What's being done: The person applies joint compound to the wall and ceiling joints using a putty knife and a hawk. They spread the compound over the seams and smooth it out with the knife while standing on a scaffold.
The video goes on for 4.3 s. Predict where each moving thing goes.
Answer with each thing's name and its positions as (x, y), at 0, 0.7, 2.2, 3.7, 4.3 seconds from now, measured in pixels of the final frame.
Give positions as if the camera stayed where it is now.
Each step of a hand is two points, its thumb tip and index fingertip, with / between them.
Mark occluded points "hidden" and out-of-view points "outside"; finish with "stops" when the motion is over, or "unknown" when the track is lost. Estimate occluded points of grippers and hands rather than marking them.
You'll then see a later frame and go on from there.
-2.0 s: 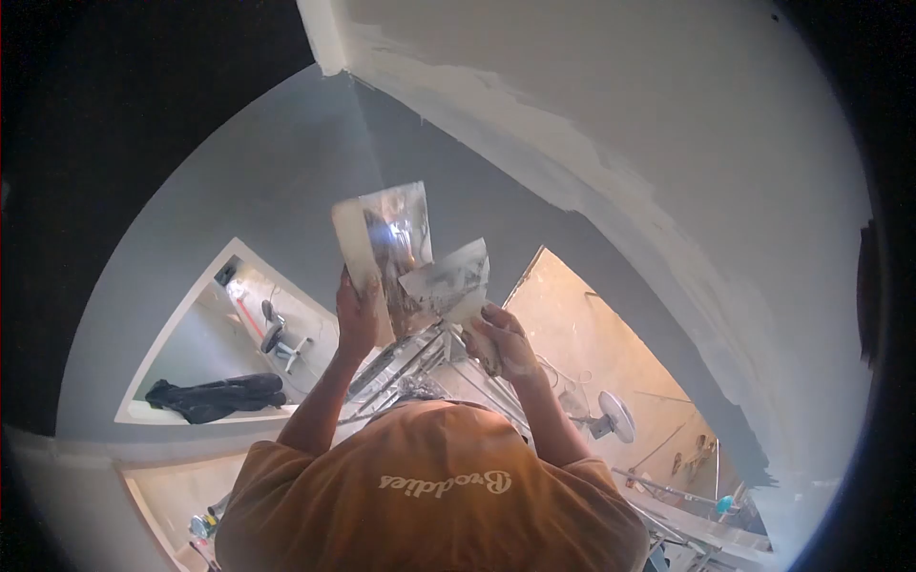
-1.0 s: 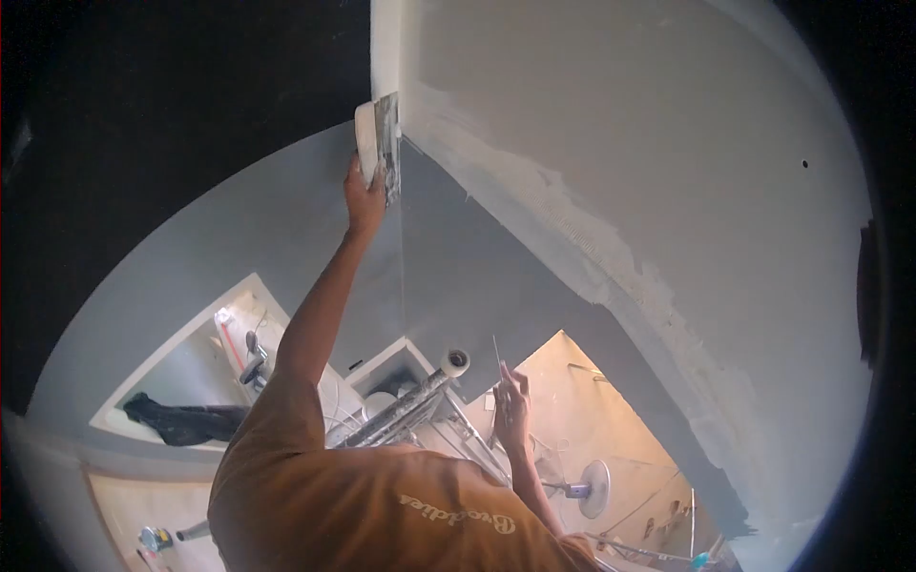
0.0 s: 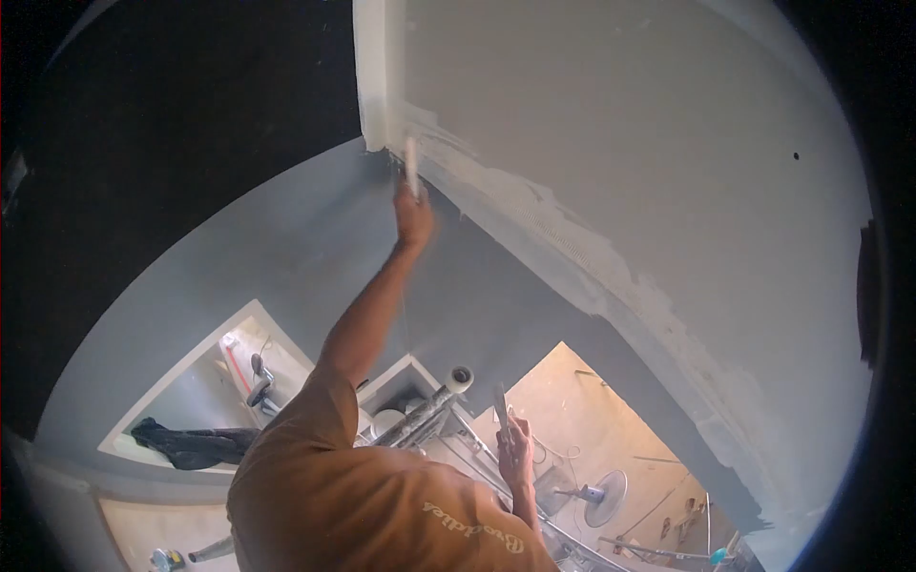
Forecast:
wide rectangular skimming blade: (411, 166) (454, 176) (364, 403) (369, 360) (376, 389)
putty knife with handle: (502, 415) (527, 422) (395, 132) (414, 184) (441, 132)
left hand: (422, 182)/(405, 159) (459, 201)/(442, 170) (359, 409)/(357, 404) (352, 354)/(373, 350) (355, 383)/(373, 378)
right hand: (503, 430)/(505, 412) (528, 440)/(531, 424) (415, 168)/(402, 146) (431, 237)/(416, 205) (461, 199)/(447, 160)

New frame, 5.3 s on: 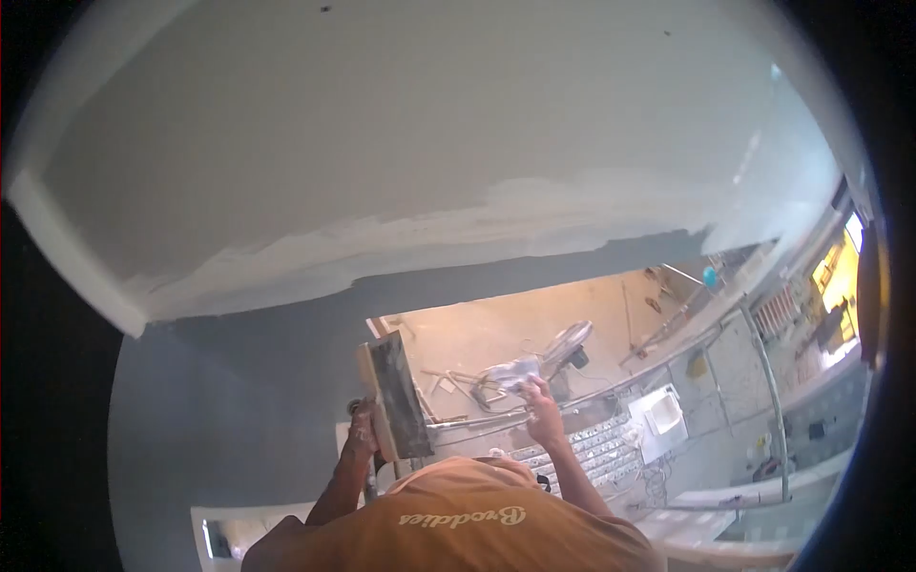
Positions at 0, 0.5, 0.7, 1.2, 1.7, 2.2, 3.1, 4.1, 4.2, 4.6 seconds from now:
wide rectangular skimming blade: (395, 396) (475, 394) (470, 396) (480, 393) (478, 399) (506, 393) (616, 368) (641, 361) (637, 366) (646, 376)
putty knife with handle: (518, 378) hidden hidden hidden hidden (613, 432) (652, 457) (664, 463) (666, 455) (670, 429)
left hand: (374, 399)/(381, 390) (464, 382)/(474, 385) (464, 385)/(472, 386) (480, 386)/(486, 387) (474, 391)/(481, 394) (500, 387)/(505, 388) (617, 360)/(612, 367) (640, 353)/(639, 359) (635, 357)/(634, 363) (646, 368)/(642, 374)
right hand: (532, 405)/(523, 383) (548, 513)/(550, 511) (536, 530)/(537, 531) (554, 511)/(552, 510) (580, 501)/(576, 500) (606, 439)/(607, 439) (645, 459)/(641, 459) (659, 469)/(660, 468) (662, 461)/(663, 460) (668, 429)/(671, 428)

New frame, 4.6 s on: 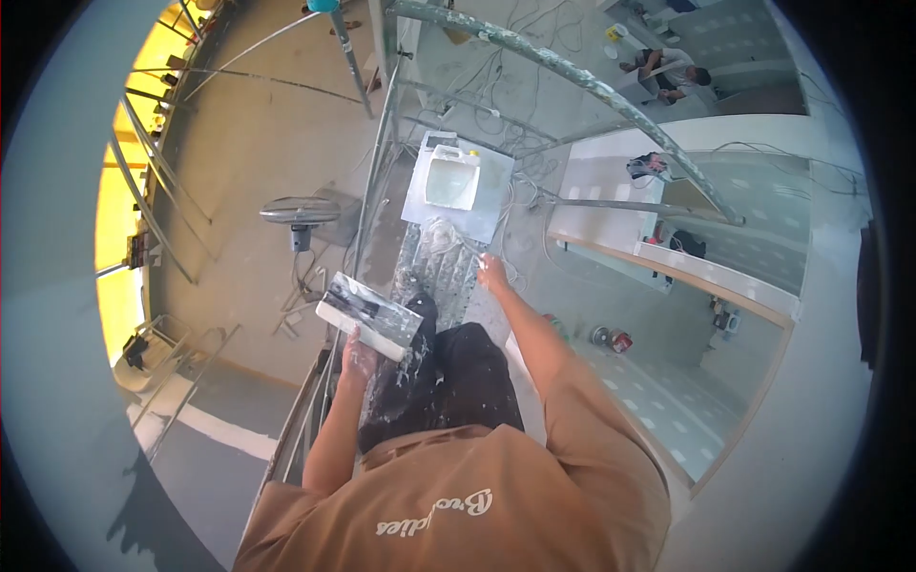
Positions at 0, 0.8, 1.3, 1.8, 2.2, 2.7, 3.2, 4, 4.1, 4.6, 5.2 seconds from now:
wide rectangular skimming blade: (369, 316) (376, 275) (393, 223) (470, 147) (419, 188) (215, 216) (53, 396) (204, 397) (202, 369) (137, 262) (160, 119)
putty knife with handle: (478, 257) (448, 191) (467, 185) (538, 189) (546, 220) (575, 315) (418, 313) outside (301, 465) (624, 120) hidden
left hand: (357, 321)/(365, 310) (367, 279)/(368, 277) (382, 227)/(382, 222) (436, 140)/(450, 137) (367, 205)/(392, 177) (203, 275)/(197, 220) (97, 487)/(82, 392) (149, 421)/(149, 367) (148, 401)/(150, 354) (82, 315)/(88, 282) (83, 170)/(112, 125)
right hand: (476, 266)/(480, 251) (444, 202)/(447, 193) (474, 198)/(472, 193) (573, 228)/(563, 191) (607, 277)/(592, 259) (633, 369)/(608, 306) (551, 384)/(480, 285) (499, 509)/outside (528, 426)/(469, 534) (678, 271)/(617, 112) unknown

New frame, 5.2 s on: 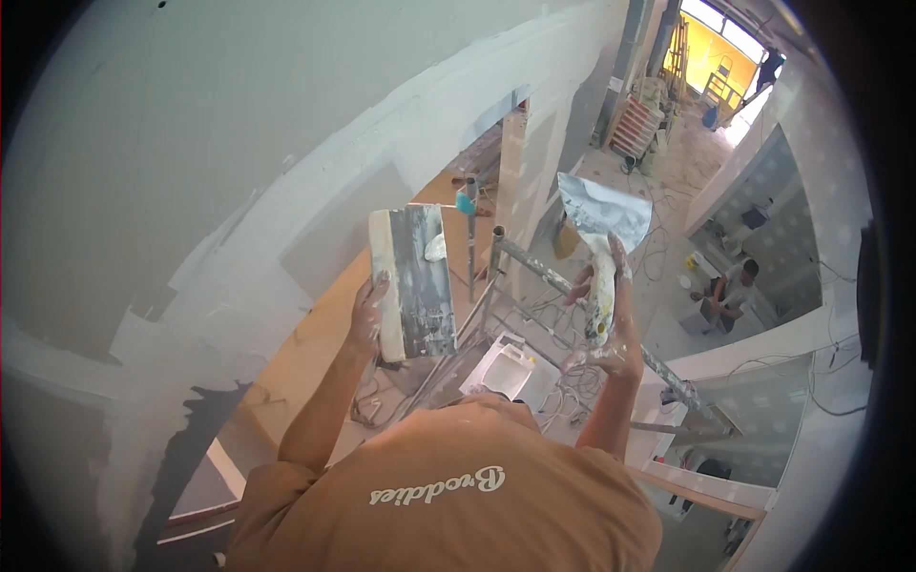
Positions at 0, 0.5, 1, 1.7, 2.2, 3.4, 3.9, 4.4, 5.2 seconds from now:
wide rectangular skimming blade: (412, 282) (423, 272) (477, 245) (405, 290) hidden hidden (388, 322) (428, 196) (386, 335)
putty knife with handle: (603, 233) (491, 306) (497, 282) (568, 104) outside outside outside (580, 117) outside
left hand: (386, 276)/(394, 268) (416, 276)/(412, 265) (462, 269)/(459, 247) (393, 301)/(382, 283) (361, 372)/(351, 363) (362, 380)/(352, 370) (378, 332)/(370, 314) (385, 196)/(415, 180) (359, 355)/(358, 335)
right hand: (572, 363)/(611, 235) (517, 306)/(514, 295) (506, 288)/(505, 277) (584, 108)/(585, 95) outside outside (582, 16)/outside (569, 84)/(556, 74) outside

